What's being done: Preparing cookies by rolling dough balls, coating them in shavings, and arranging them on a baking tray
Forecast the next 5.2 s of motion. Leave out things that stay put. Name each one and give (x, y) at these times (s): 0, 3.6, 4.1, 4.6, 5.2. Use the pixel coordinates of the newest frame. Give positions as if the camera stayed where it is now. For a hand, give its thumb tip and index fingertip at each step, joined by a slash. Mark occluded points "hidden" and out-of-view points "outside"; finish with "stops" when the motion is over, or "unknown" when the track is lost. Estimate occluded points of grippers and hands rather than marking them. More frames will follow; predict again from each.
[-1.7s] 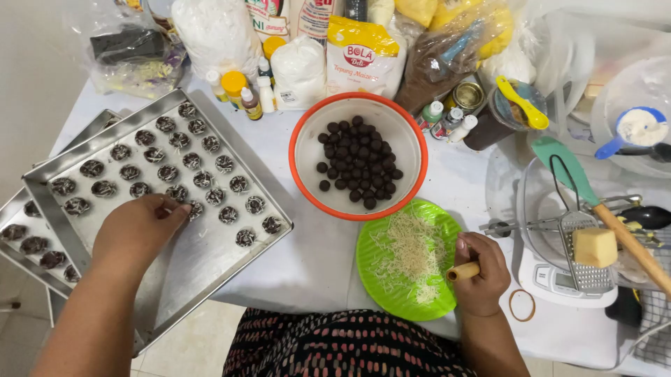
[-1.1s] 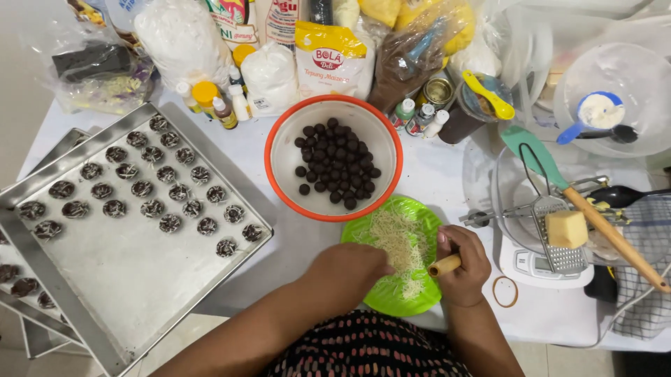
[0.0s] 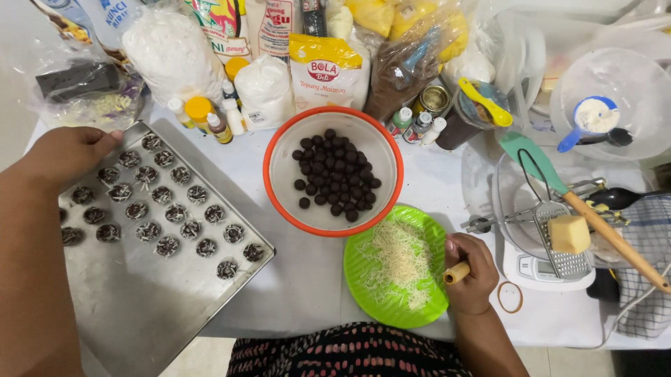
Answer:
metal baking tray with cookies: (136, 257) (105, 262) stops
wooden handle stick: (457, 273) (464, 232) (467, 235) (458, 229) (467, 240)
left hand: (124, 131)/(110, 151) (80, 242)/(73, 221) (371, 267)/(392, 241) (376, 264)/(398, 232) (314, 167)/(323, 160)
right hand: (450, 243)/(450, 238) (451, 234)/(458, 229) (443, 250)/(442, 234) (429, 254)/(424, 232) (437, 254)/(433, 247)

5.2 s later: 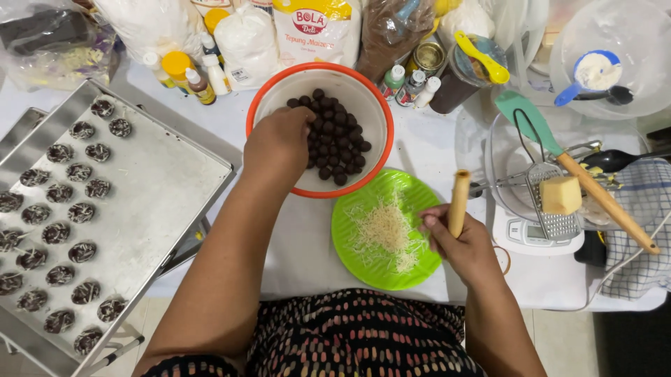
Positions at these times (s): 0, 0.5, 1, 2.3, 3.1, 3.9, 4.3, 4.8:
wooden handle stick: (458, 204) (412, 195) (404, 198) hidden (390, 213) stops
chocolate dough ball: hidden hidden hidden (379, 205) hidden (370, 207) (390, 208) (375, 229)
left hand: (302, 127)/(312, 121) (297, 138)/(308, 127) (308, 132)/(306, 119) (332, 144)/(405, 133) (339, 140)/(398, 127) (322, 140)/(390, 119) (295, 116)/(343, 89) (277, 128)/(294, 121)
right hand: (427, 219)/(424, 212) (424, 216)/(427, 197) (415, 215)/(419, 198) (373, 232)/(374, 192) (351, 254)/(346, 222) (394, 218)/(396, 186) (398, 209)/(390, 191) (387, 228)/(382, 210)

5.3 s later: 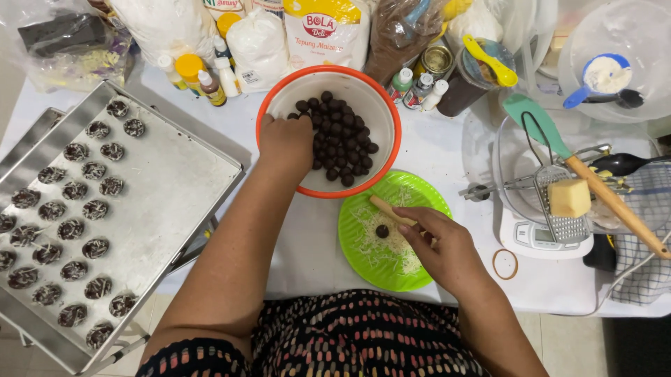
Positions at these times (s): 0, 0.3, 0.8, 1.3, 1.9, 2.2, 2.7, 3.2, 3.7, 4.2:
chocolate dough ball: hidden hidden (375, 200) (401, 234) (392, 239) stops
left hand: (295, 143)/(303, 142) (297, 144)/(303, 142) (386, 216)/(387, 203) (311, 162)/(308, 151) (325, 166)/(323, 155) (410, 224)/(405, 200) (300, 122)/(299, 120) (303, 127)/(299, 120) (378, 178)/(383, 168) (347, 148)/(357, 132)
right hand: (402, 227)/(395, 211) (403, 226)/(394, 211) (387, 237)/(398, 195) (400, 240)/(392, 224) (413, 223)/(408, 203) (394, 229)/(403, 201) (402, 246)/(395, 233) (415, 232)/(406, 218) (408, 228)/(413, 199) (407, 232)/(405, 213)

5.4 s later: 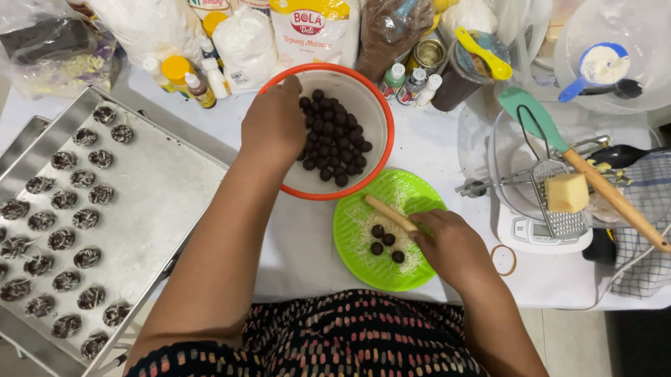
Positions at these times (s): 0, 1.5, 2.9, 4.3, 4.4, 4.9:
left hand: (300, 117)/(297, 95) (384, 191)/(399, 183) (379, 193)/(401, 178) (378, 192)/(399, 176) (378, 192)/(400, 176) (388, 188)/(404, 170)
right hand: (415, 235)/(409, 217) (397, 239)/(393, 225) (372, 252)/(374, 224) (390, 225)/(381, 216) (378, 235)/(372, 216) (388, 221)/(387, 206)

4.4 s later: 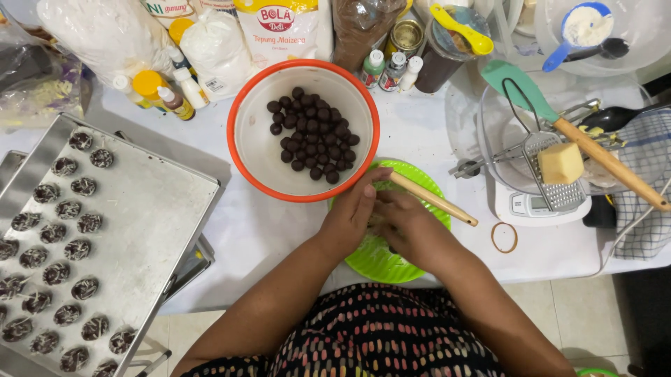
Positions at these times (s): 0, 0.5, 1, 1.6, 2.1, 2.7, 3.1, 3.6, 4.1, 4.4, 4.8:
green plate of grated cheese: (392, 220) (390, 219) (388, 212) (387, 197) stops
chocolate dough ball: (379, 210) (379, 210) (379, 210) (385, 186) (389, 184) (395, 182) (399, 180) (395, 188) (391, 198) (389, 196) (386, 193)
left hand: (369, 188)/(389, 168) (378, 181)/(393, 161) (359, 165)/(377, 144) (368, 156)/(378, 137) (365, 165)/(371, 146) (385, 177)/(381, 160) (389, 170)/(385, 157) (347, 140)/(395, 130) (342, 136)/(391, 124) (343, 135)/(393, 124) (337, 132)/(388, 118)
right hand: (375, 229)/(367, 210) (383, 214)/(381, 198) (386, 196)/(382, 186) (388, 180)/(385, 170) (389, 169)/(377, 161) (416, 177)/(407, 161) (392, 183)/(388, 164) (372, 217)/(362, 186) (377, 208)/(377, 172) (371, 213)/(372, 173) (379, 209)/(381, 174)

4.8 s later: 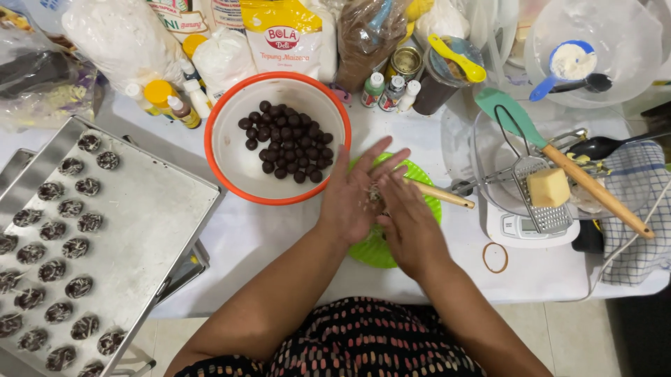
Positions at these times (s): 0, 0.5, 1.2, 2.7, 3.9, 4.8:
chocolate dough ball: (373, 196) (363, 200) (404, 187) hidden hidden hidden
chocolate dough ball: (373, 212) (373, 212) (373, 212) (373, 212) (373, 199) (362, 199)
left hand: (336, 145)/(386, 135) (328, 143)/(378, 130) (332, 151)/(378, 134) (335, 149)/(365, 135) (339, 144)/(385, 132) (333, 143)/(383, 129)
right hand: (374, 221)/(377, 188) (390, 227)/(381, 198) (402, 197)/(405, 176) (382, 200)/(381, 187) (376, 221)/(374, 189) (398, 210)/(392, 195)

